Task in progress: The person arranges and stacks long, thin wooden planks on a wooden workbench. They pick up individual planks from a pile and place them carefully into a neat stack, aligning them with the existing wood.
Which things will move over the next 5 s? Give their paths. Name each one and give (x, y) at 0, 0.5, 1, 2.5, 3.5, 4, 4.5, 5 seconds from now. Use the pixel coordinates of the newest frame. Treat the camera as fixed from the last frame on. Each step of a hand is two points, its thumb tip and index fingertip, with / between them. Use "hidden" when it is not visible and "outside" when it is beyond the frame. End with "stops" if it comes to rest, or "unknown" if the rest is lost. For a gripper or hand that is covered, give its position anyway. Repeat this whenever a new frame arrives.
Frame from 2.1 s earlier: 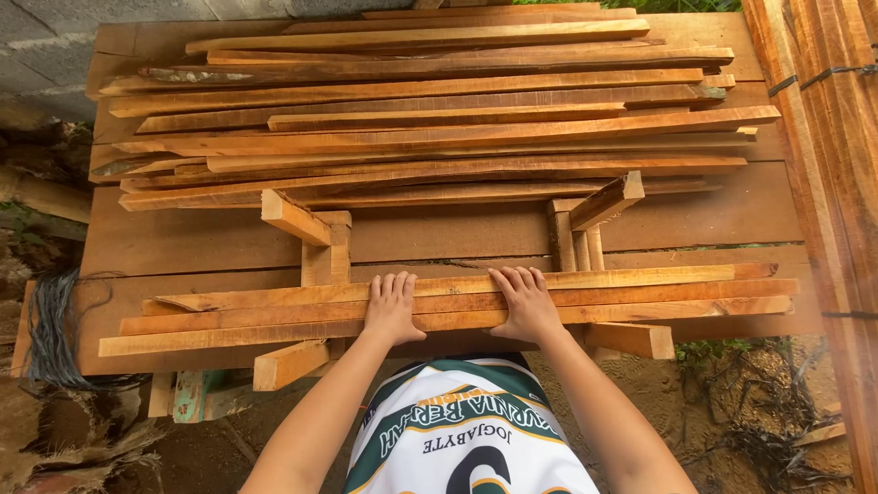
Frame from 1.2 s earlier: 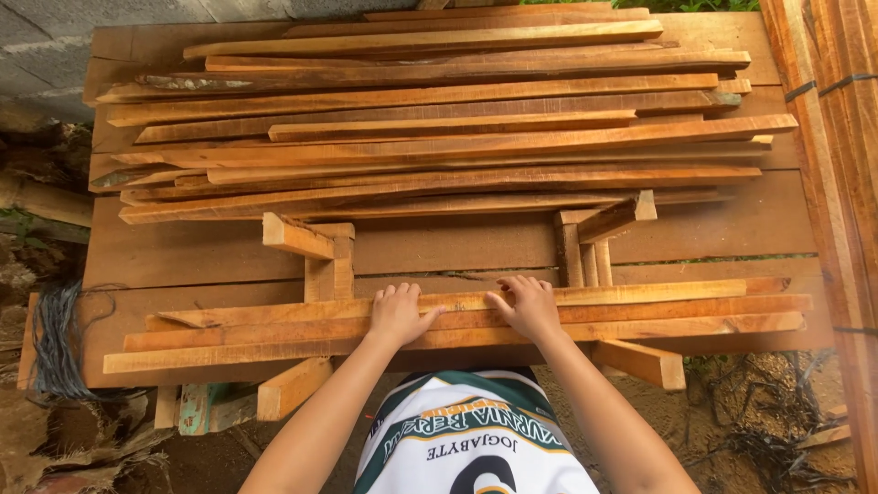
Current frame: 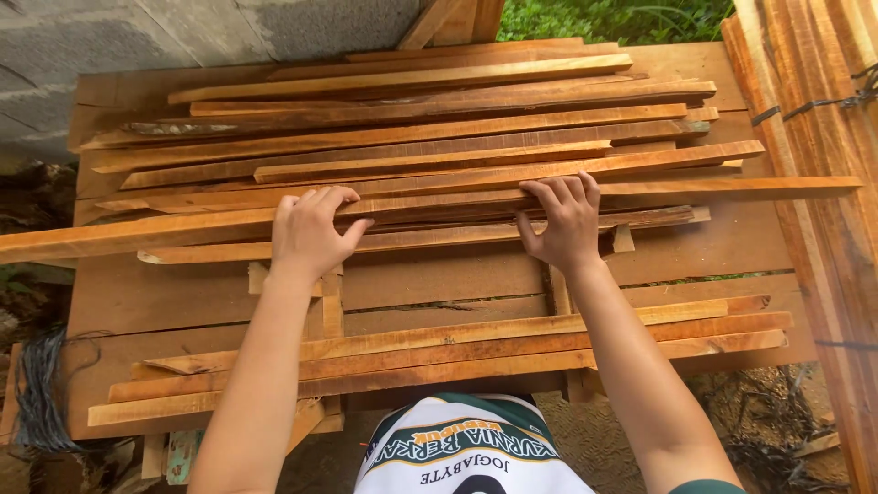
long wooden plank with dark edge: (436, 206) (443, 314) (450, 345) (452, 360) (460, 380) stops
long orange plank with pointed end: (439, 181) (439, 181) (439, 181) (439, 181) (439, 181) (445, 207) (451, 218) (443, 329)
left hand: (366, 225)/(356, 199) (374, 337)/(371, 313) (394, 370)/(391, 347) (409, 382)/(407, 363) (419, 256)/(414, 254) (391, 220)/(384, 203) (369, 239)/(364, 206) (385, 348)/(385, 324)
right hand: (517, 213)/(522, 183) (515, 321)/(520, 297) (507, 352)/(511, 333) (450, 333)/(471, 317) (461, 203)/(476, 176) (483, 219)/(491, 195) (497, 232)/(505, 201) (498, 338)/(501, 317)

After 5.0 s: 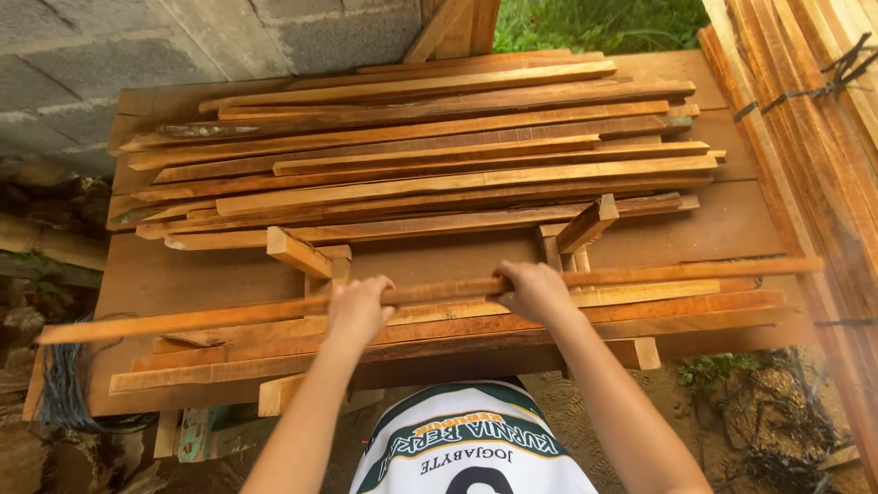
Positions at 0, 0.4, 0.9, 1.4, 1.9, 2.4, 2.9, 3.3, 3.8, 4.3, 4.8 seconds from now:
long orange plank with pointed end: (443, 291) (452, 318) (455, 332) (467, 328) (465, 323) (460, 326) (460, 327) (465, 327) (466, 326) (464, 337) (462, 336)
left hand: (389, 311)/(390, 289) (400, 340)/(395, 317) (421, 352)/(405, 318) (444, 355)/(426, 305) (443, 353)/(424, 306) (443, 352)/(424, 303) (440, 362)/(433, 305) (438, 359)/(434, 321) (437, 356)/(436, 318) (448, 341)/(443, 327) (459, 333)/(438, 321)
right hand: (495, 299)/(497, 280) (481, 333)/(486, 312) (477, 339)/(487, 322) (472, 342)/(482, 323) (473, 332)/(474, 315) (465, 338)/(468, 319) (458, 313)/(473, 298) (449, 300)/(475, 308) (446, 302)/(472, 310) (445, 309)/(471, 315) (450, 279)/(467, 286)

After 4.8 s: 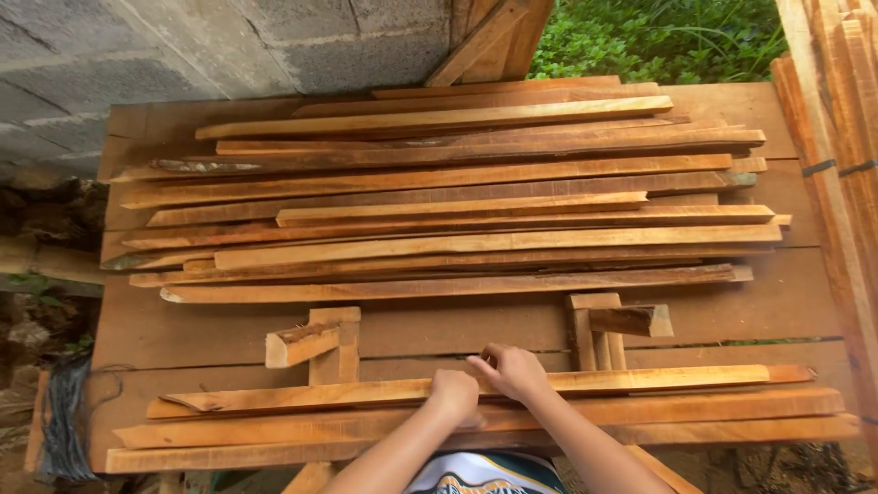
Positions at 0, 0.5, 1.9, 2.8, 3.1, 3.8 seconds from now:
long golden wooden plank: (429, 178) (429, 178) (433, 213) (455, 398) (467, 400) (464, 400)
stack of thin wooden planks: (477, 392) (467, 407) (469, 398) stops
left hand: (478, 423)/(455, 403) (466, 386)/(452, 385) (382, 221)/(372, 211) (412, 421)/(410, 388) (426, 414)/(421, 389) (435, 430)/(418, 389)
right hand: (470, 361)/(487, 362) (463, 396)/(487, 388) (489, 227)/(496, 208) (507, 413)/(524, 384) (511, 412)/(523, 387) (482, 416)/(489, 391)

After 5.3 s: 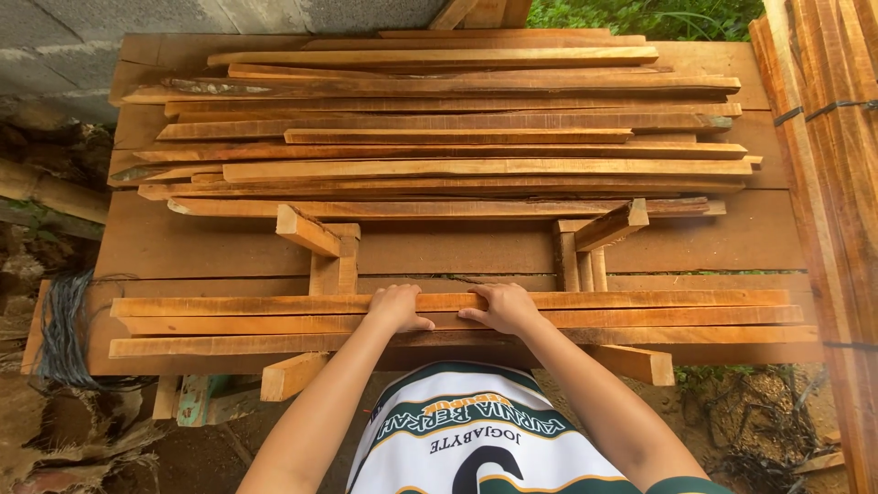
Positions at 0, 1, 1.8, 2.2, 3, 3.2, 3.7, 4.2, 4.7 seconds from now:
left hand: (431, 327)/(417, 294) (433, 328)/(420, 298) (433, 330)/(420, 297) (433, 331)/(418, 297) (428, 352)/(429, 287) (427, 351)/(429, 287) (434, 355)/(428, 292) (426, 350)/(423, 287) (425, 355)/(419, 295)
right hand: (466, 312)/(473, 294) (465, 310)/(469, 300) (462, 315)/(459, 292) (459, 308)/(462, 290) (450, 281)/(475, 296) (456, 281)/(479, 292) (446, 348)/(460, 292) (460, 350)/(461, 286) (457, 353)/(457, 290)

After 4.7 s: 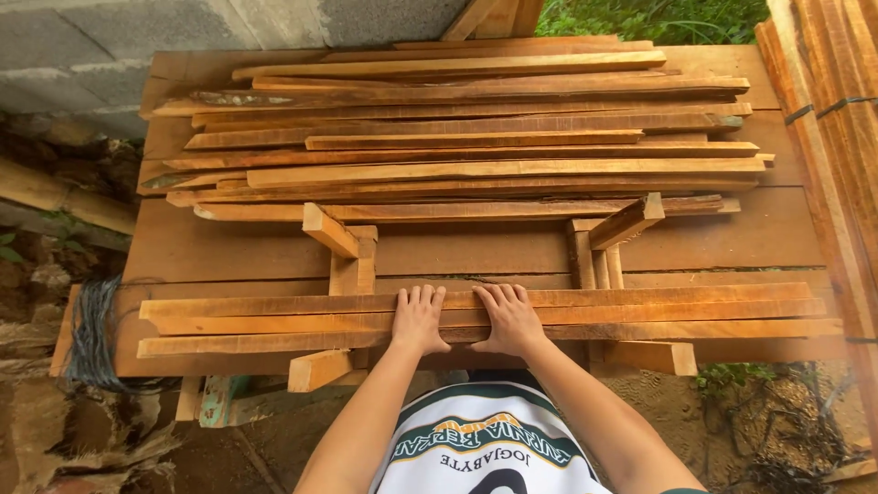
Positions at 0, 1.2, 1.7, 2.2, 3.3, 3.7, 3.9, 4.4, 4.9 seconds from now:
long wooden plank with dark edge: (483, 335) (480, 332) (477, 286) (477, 282) (474, 286) (475, 281) (482, 279) stops
long orange plank with pointed end: (483, 318) (480, 316) (478, 271) (478, 266) (471, 269) (473, 265) stops
long golden wooden plank: (475, 299) (471, 297) (468, 254) (469, 249) (465, 253) (467, 248) stops
stack of thin wooden planks: (480, 321) (480, 320) (477, 275) stops
left hand: (444, 352)/(438, 293) (401, 296)/(403, 321) (388, 256)/(400, 279) (445, 306)/(433, 305) (435, 303)/(442, 244) (437, 297)/(440, 236) (428, 287)/(427, 279) (388, 245)/(405, 273) (454, 318)/(452, 316)
right hand: (477, 349)/(476, 287) (584, 305)/(564, 322) (567, 250)/(552, 272) (524, 278)/(515, 304) (477, 299)/(479, 240) (474, 296)/(480, 237) (502, 290)/(506, 283) (551, 239)/(542, 272) (512, 294)/(519, 265)

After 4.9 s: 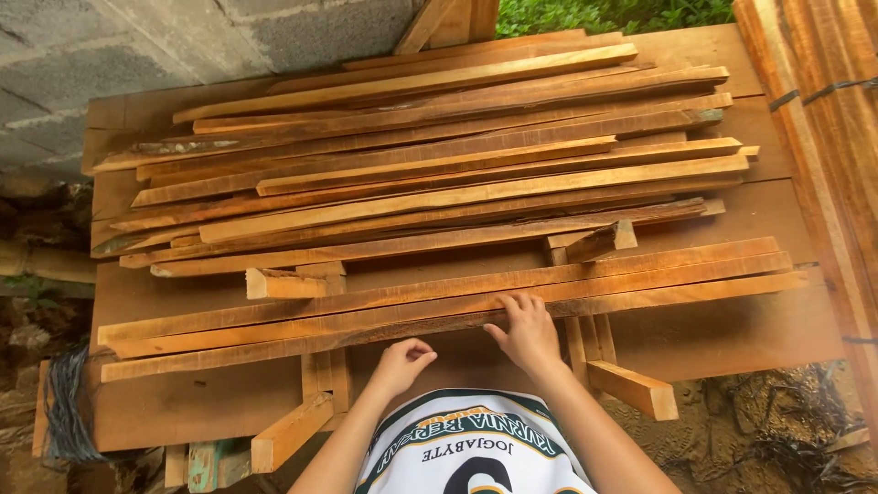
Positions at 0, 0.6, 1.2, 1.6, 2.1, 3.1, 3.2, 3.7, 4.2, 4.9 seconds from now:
long wooden plank with dark edge: (460, 321) (459, 311) (469, 315) (476, 320) (480, 326) (469, 352) stops
long orange plank with pointed end: (453, 305) (455, 294) (461, 297) (468, 302) (479, 307) (498, 303) (503, 302) (461, 306) (463, 307) (454, 311)
long golden wooden plank: (446, 288) (448, 278) (464, 282) (475, 286) (486, 289) (502, 284) (507, 283) (464, 284) (472, 284) (463, 287)
stack of thin wooden planks: (453, 309) (455, 297) (464, 301) (473, 305) (485, 309) (508, 310) (512, 310) (503, 311) stops
left hand: (435, 357)/(433, 354) (438, 321)/(425, 276) (481, 301)/(463, 278) (571, 309)/(520, 263) (574, 308)/(523, 265) (573, 301)/(503, 264) (566, 299)/(502, 262) (538, 304)/(490, 263) stops
right hand: (491, 331)/(496, 299) (483, 312)/(496, 270) (677, 286)/(680, 269) (727, 260)/(739, 246) (736, 235)/(732, 240) (707, 250)/(707, 246) (712, 253)/(713, 248) (735, 269)/(732, 266) (699, 284)/(692, 273) (737, 241)/(720, 248)

